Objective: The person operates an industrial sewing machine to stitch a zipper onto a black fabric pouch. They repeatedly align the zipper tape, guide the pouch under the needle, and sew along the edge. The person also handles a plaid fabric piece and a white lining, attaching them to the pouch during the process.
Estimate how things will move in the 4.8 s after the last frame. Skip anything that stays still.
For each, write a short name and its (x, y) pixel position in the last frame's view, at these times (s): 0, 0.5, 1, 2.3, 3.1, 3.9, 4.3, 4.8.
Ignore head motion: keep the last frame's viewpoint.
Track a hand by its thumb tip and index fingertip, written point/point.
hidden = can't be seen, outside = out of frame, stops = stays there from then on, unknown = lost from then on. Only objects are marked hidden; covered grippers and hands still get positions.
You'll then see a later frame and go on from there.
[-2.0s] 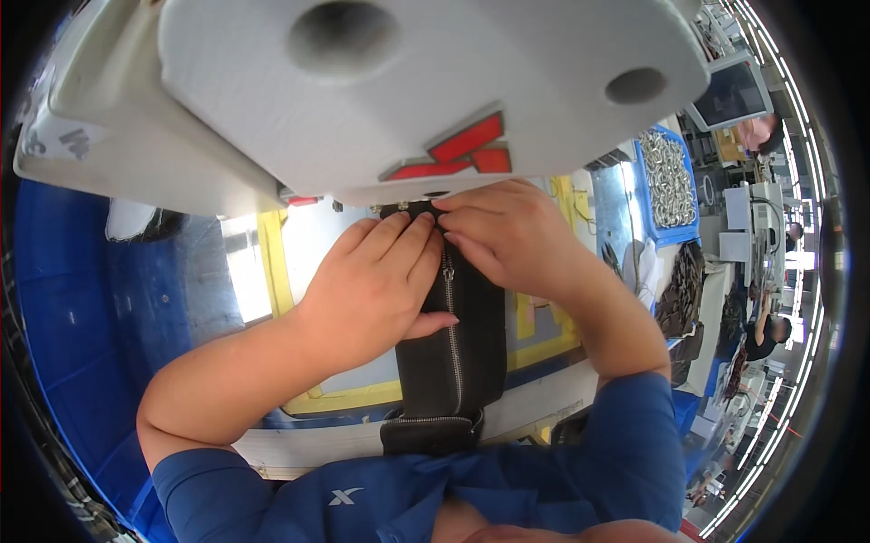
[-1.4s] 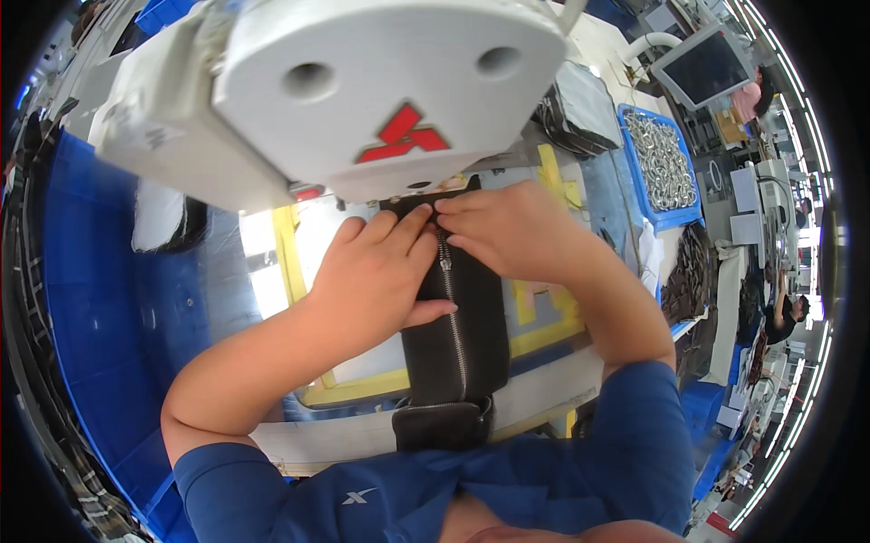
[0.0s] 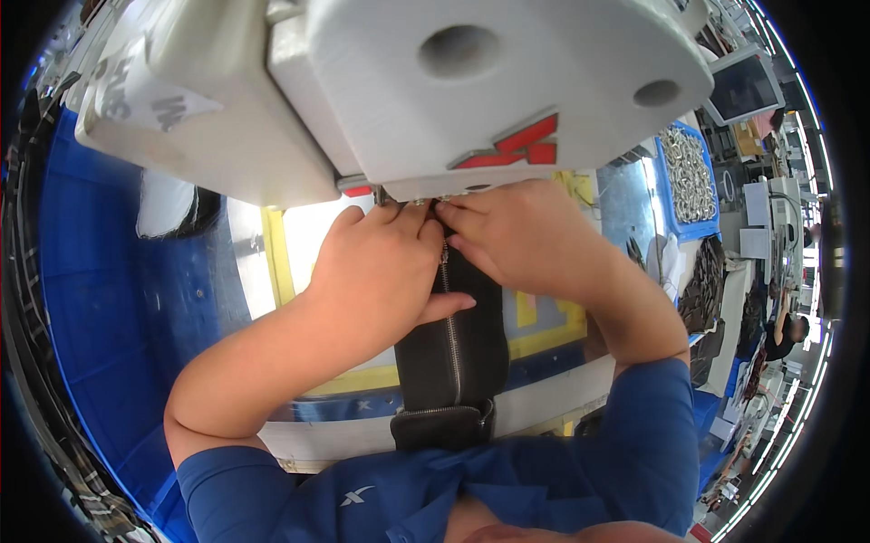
black zippered fabric pouch: (450, 333) (446, 338) (470, 328) (484, 332) (486, 330) (485, 332) (483, 336) (452, 334)
left hand: (448, 305)/(419, 231) (434, 301)/(419, 222) (445, 294)/(449, 231) (468, 307)/(469, 229) (469, 315)/(470, 223) (467, 314)/(469, 219) (461, 313)/(461, 219) (452, 289)/(425, 222)
right hand: (462, 239)/(456, 220) (446, 243)/(452, 228) (646, 173)/(643, 163) (490, 226)/(481, 209) (500, 231)/(486, 206) (497, 232)/(485, 204) (494, 228)/(485, 210) (468, 218)/(455, 203)

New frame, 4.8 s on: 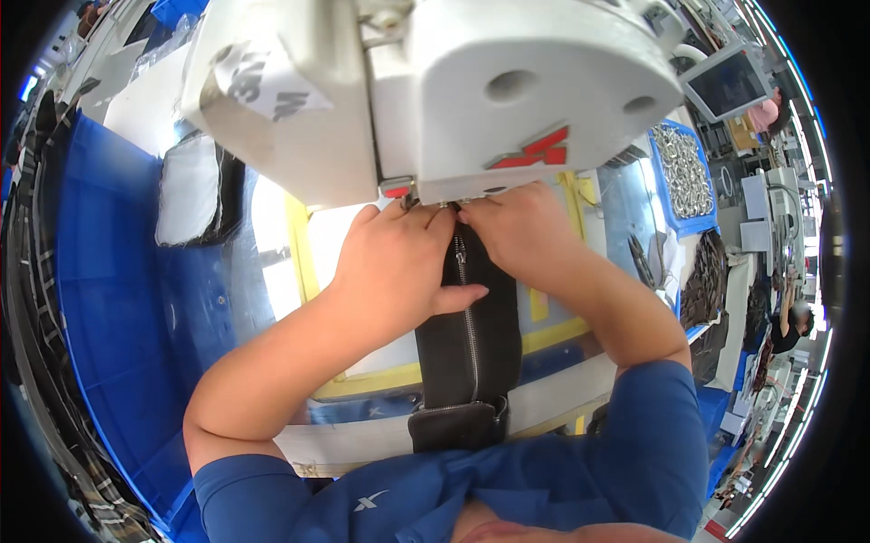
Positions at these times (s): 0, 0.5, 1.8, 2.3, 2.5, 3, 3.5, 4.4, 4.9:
black zippered fabric pouch: (468, 333) (470, 330) (474, 338) (474, 337) (477, 335) (476, 335) (473, 336) (483, 394) (483, 394)
white-lined pouch piece: (612, 110) (612, 110) (612, 110) (612, 110) (612, 110) (612, 110) (612, 110) (439, 313) (442, 311)
left hand: (466, 291)/(439, 228) (470, 289)/(443, 223) (471, 332)/(436, 214) (463, 331)/(439, 208) (460, 321)/(438, 211) (460, 325)/(441, 205) (426, 331)/(425, 213) (422, 260)/(408, 234) (411, 278)/(415, 272)
right hand: (478, 224)/(466, 210) (480, 233)/(472, 217) (463, 275)/(466, 210) (462, 269)/(465, 206) (460, 270)/(463, 206) (460, 267)/(463, 203) (475, 324)/(481, 321) (537, 319)/(546, 275) (481, 276)/(485, 266)

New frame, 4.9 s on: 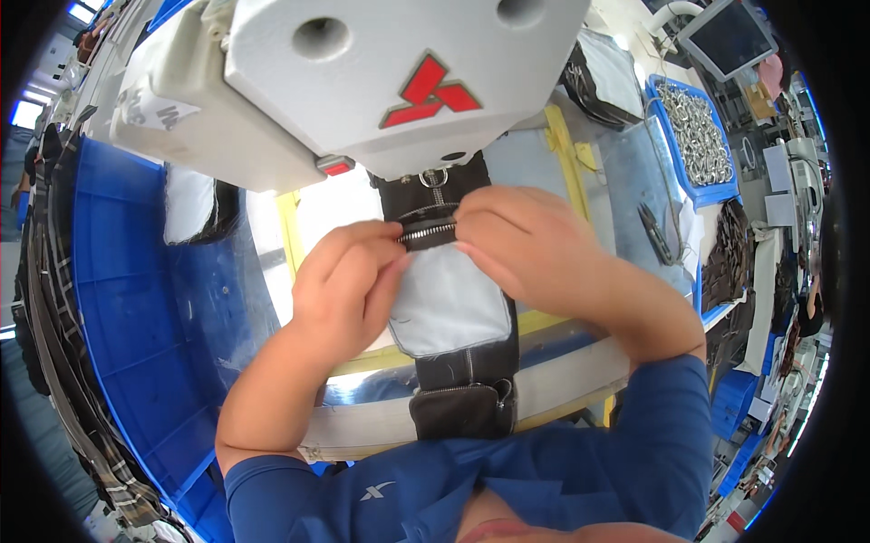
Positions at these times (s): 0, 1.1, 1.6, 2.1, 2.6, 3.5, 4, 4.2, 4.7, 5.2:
white-lined pouch piece: (447, 292) (445, 322) (447, 325) (449, 329) (448, 329) (446, 244) (420, 240) (419, 241) (427, 242) (430, 234)
left hand: (396, 257)/(396, 250) (415, 289)/(417, 273) (414, 284)/(416, 274) (422, 286)/(420, 276) (421, 281)/(420, 273) (391, 180)/(385, 163) (386, 175)/(376, 152) (386, 176)/(374, 152) (382, 175)/(383, 153) (386, 183)/(384, 159)
right hand: (467, 251)/(469, 240) (464, 281)/(458, 267) (461, 279)/(453, 261) (457, 278)/(450, 264) (450, 267)/(452, 266) (449, 169)/(463, 168) (433, 163)/(450, 159) (432, 162)/(450, 160) (454, 161)/(452, 159) (450, 158)/(466, 160)

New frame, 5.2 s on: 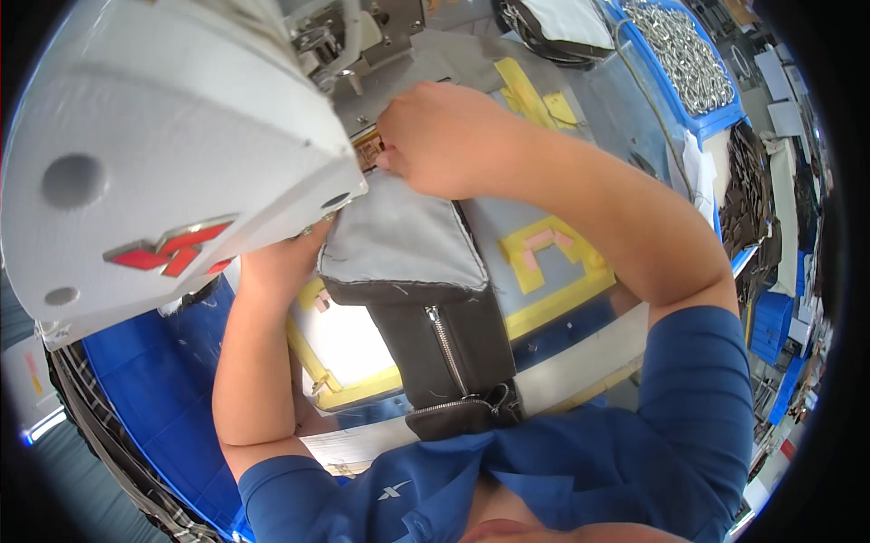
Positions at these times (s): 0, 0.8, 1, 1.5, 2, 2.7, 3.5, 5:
black zippered fabric pouch: (442, 339) (442, 339) (442, 339) (442, 339) (439, 347) (422, 350) (421, 353) (483, 336)
white-lined pouch piece: (400, 240) (439, 224) (432, 230) (417, 239) (420, 244) (395, 248) (386, 255) (439, 201)
left hand: (332, 205)/(324, 181) (347, 205)/(337, 186) (338, 204)/(335, 193) (349, 306)/(319, 282) (433, 323)/(403, 240) (412, 329)/(385, 260) (402, 343)/(380, 269) (467, 439)/(490, 430)
right hand: (391, 159)/(413, 153) (408, 147)/(431, 145) (408, 154)/(424, 147) (401, 151)/(419, 147) (398, 150)/(423, 142) (408, 164)/(383, 152) (391, 166)/(374, 156) (513, 262)/(511, 232)

